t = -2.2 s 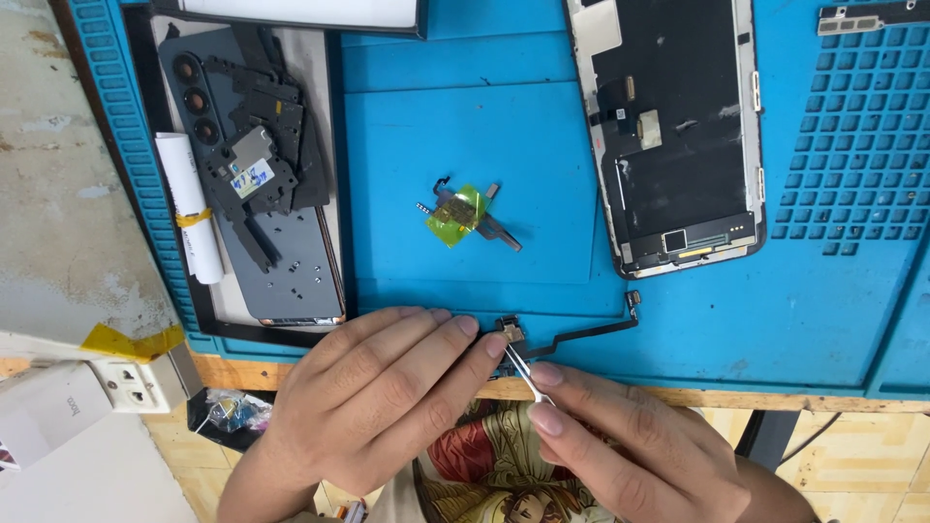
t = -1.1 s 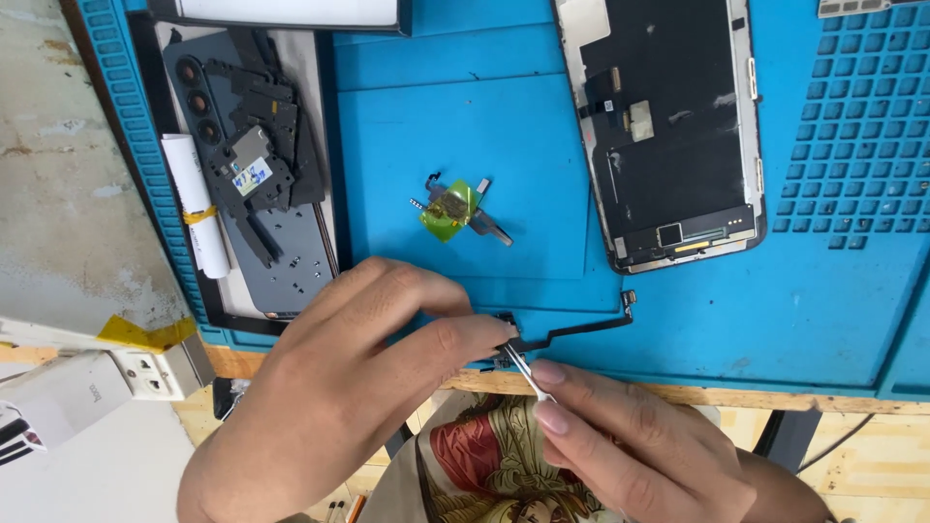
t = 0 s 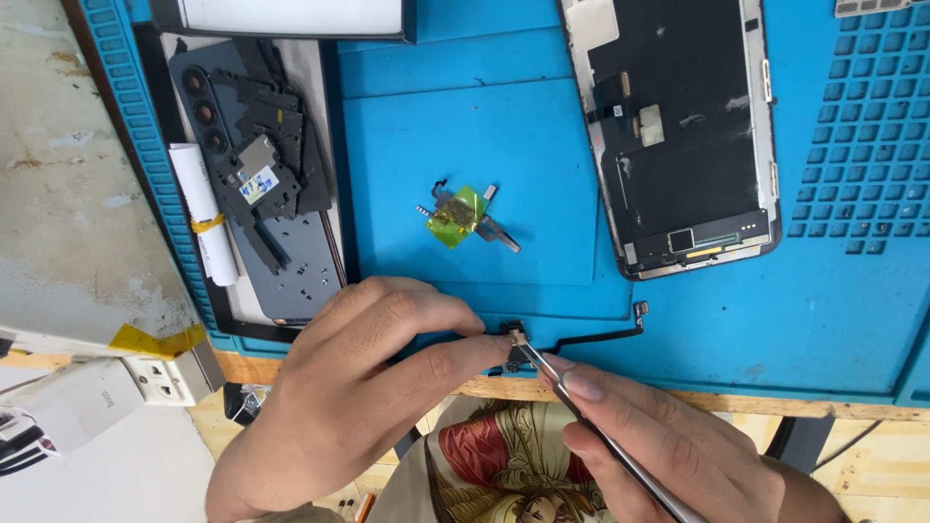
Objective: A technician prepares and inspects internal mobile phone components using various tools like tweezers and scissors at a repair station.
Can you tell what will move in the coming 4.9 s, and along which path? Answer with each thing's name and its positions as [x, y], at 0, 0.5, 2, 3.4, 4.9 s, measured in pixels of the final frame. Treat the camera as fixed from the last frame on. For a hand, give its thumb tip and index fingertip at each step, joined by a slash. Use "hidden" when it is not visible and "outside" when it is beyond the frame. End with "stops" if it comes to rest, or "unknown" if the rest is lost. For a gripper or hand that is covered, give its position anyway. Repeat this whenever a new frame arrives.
right hand: [570, 459]/[572, 376] [567, 461]/[572, 381] [565, 448]/[570, 381] [560, 444]/[566, 390] [563, 454]/[566, 396]

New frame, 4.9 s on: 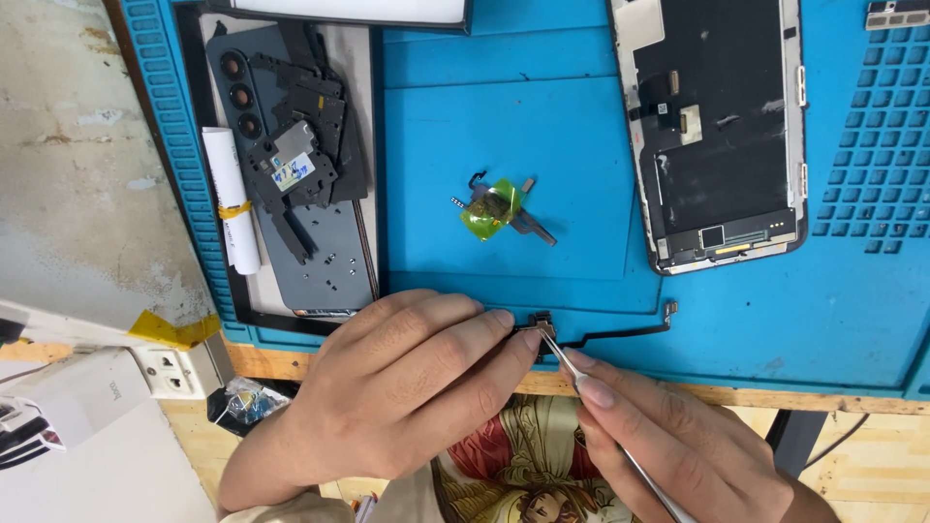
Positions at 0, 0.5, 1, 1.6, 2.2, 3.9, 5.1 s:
metal tweezers with orange-taped end: [628, 453] [629, 456] [655, 474] [663, 479] [719, 497] outside outside
black earpiece speaker with long flex cable: [564, 343] [558, 346] [571, 347] [577, 346] [579, 343] [579, 343] [585, 336]
left hand: [524, 356]/[537, 335] [512, 365]/[530, 335] [517, 336]/[530, 340] [529, 332]/[542, 322] outside/[301, 522] outside [550, 429]/[554, 414]
right hand: [576, 444]/[584, 385] [574, 435]/[581, 381] [580, 442]/[589, 388] [580, 427]/[591, 383] [615, 434]/[616, 374] outside/[729, 502] [677, 485]/[670, 439]

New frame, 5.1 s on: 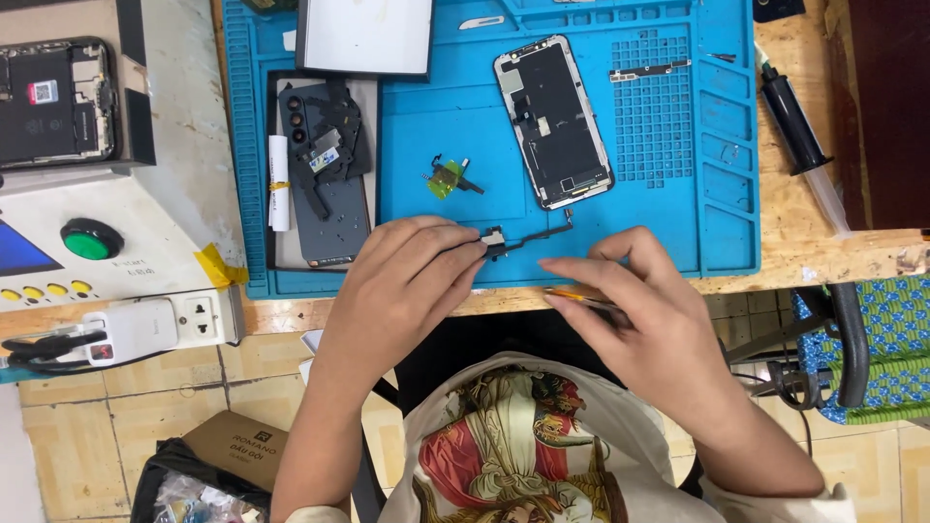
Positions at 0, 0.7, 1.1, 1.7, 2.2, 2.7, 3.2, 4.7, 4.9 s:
metal tweezers with orange-taped end: [599, 304] [518, 269] [522, 261] [554, 269] [545, 305] [677, 408] [592, 268] [568, 257] [564, 259]
black earpiece speaker with long flex cable: [506, 244] [496, 236] [499, 234] [505, 259] [501, 302] [488, 276] [505, 289] [516, 270] [515, 274]
left hand: [485, 268]/[484, 247] [460, 252]/[463, 223] [475, 271]/[468, 221] [486, 287]/[457, 229] [496, 324]/[479, 277] [474, 307]/[463, 263] [477, 317]/[470, 274] [466, 316]/[453, 255] [468, 315]/[454, 258]
right hand: [562, 298]/[549, 261] [503, 261]/[503, 251] [505, 252]/[505, 241] [524, 271]/[519, 250] [516, 305]/[518, 290] [601, 328]/[613, 316] [513, 301]/[536, 231] [497, 272]/[541, 229] [496, 274]/[539, 231]

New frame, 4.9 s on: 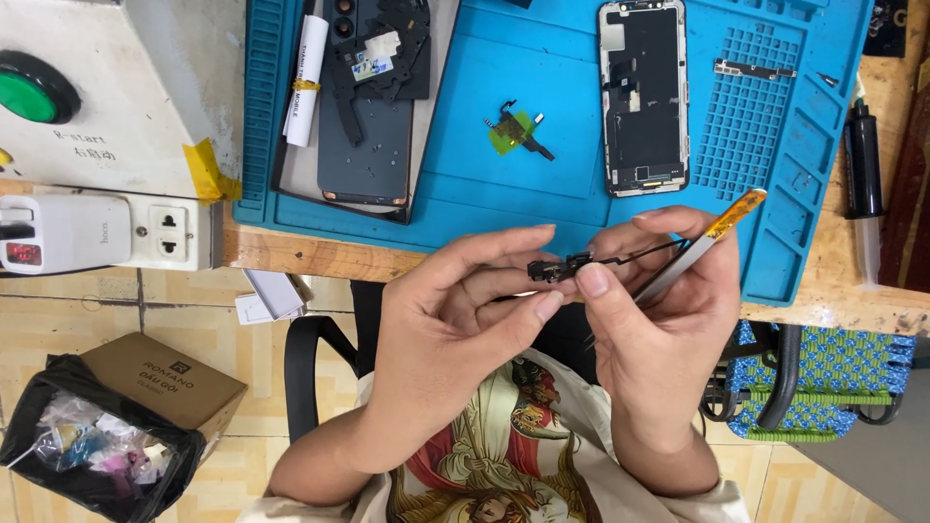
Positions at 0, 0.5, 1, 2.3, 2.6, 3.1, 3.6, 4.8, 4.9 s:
metal tweezers with orange-taped end: [679, 266] [688, 279] [697, 285] [689, 272] [694, 277] [685, 279] [696, 283] [894, 232] [890, 202]
black earpiece speaker with long flex cable: [580, 264] [587, 271] [589, 270] [589, 267] [590, 268] [585, 269] [585, 279] [521, 283] [506, 279]
left hand: [554, 307]/[543, 235] [565, 317]/[554, 259] [565, 299]/[559, 258] [566, 284]/[560, 247] [570, 289]/[561, 252] [571, 290]/[558, 257] [574, 304]/[562, 266] [510, 296]/[509, 255] [499, 296]/[499, 256]
right hand: [587, 264]/[648, 226] [591, 271]/[661, 236] [593, 268]/[669, 246] [600, 276]/[676, 214] [597, 273]/[683, 226] [592, 271]/[694, 231] [596, 282]/[698, 232] [887, 233]/[842, 217] [850, 200]/[833, 200]

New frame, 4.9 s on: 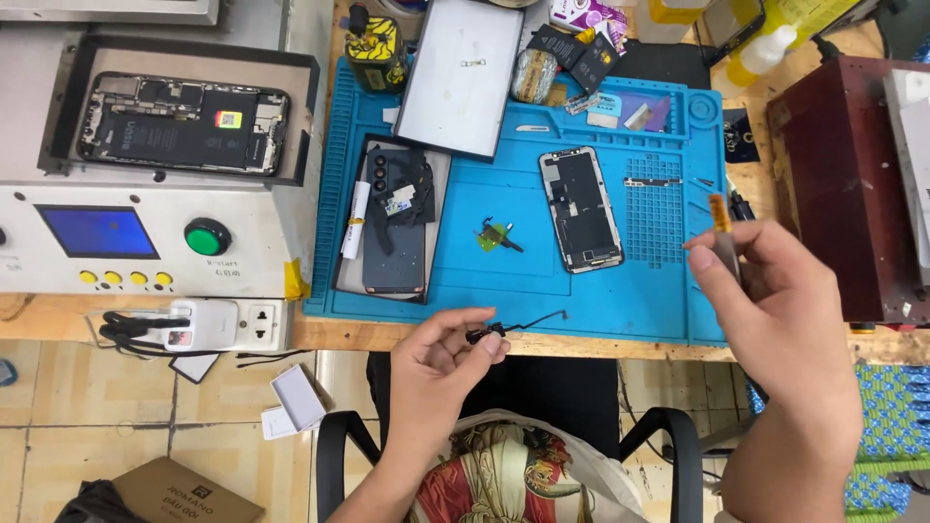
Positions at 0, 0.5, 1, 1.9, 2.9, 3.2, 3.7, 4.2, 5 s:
metal tweezers with orange-taped end: [725, 250] [606, 332] [583, 321] [603, 337] [619, 349] [625, 351] [626, 355] [626, 358] [606, 349]
black earpiece speaker with long flex cable: [500, 328] [502, 309] [529, 306] [537, 332] [558, 331] [563, 330] [571, 334] [569, 338] [546, 337]
left hand: [496, 340]/[494, 314] [491, 323]/[486, 299] [520, 340]/[507, 308] [520, 365]/[513, 336] [534, 349]/[532, 328] [538, 345]/[538, 320] [554, 350]/[553, 318] [547, 354]/[548, 322] [532, 348]/[528, 309]
right hand: [702, 251]/[697, 253] [555, 327]/[565, 256] [532, 307]/[549, 261] [544, 333]/[570, 269] [554, 340]/[594, 281] [561, 341]/[602, 284] [563, 343]/[604, 286] [564, 345]/[607, 294] [551, 344]/[562, 323]

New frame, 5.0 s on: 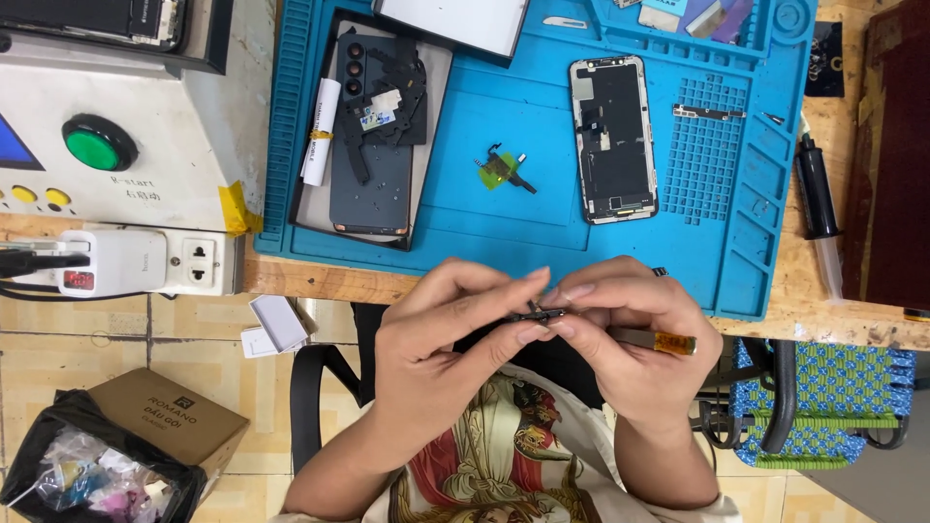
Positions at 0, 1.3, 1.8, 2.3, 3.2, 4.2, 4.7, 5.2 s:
metal tweezers with orange-taped end: [628, 336] [627, 355] [636, 352] [638, 356] outside hidden outside outside
black earpiece speaker with long flex cable: [552, 314] [547, 320] [549, 321] [543, 330] [543, 261] [539, 244] stops
left hand: [534, 329]/[535, 279] [523, 325]/[509, 292] [525, 315]/[516, 286] [486, 292]/[465, 269] [536, 282]/[524, 267] unknown
right hand: [557, 321]/[575, 295] [544, 328]/[560, 318] stops

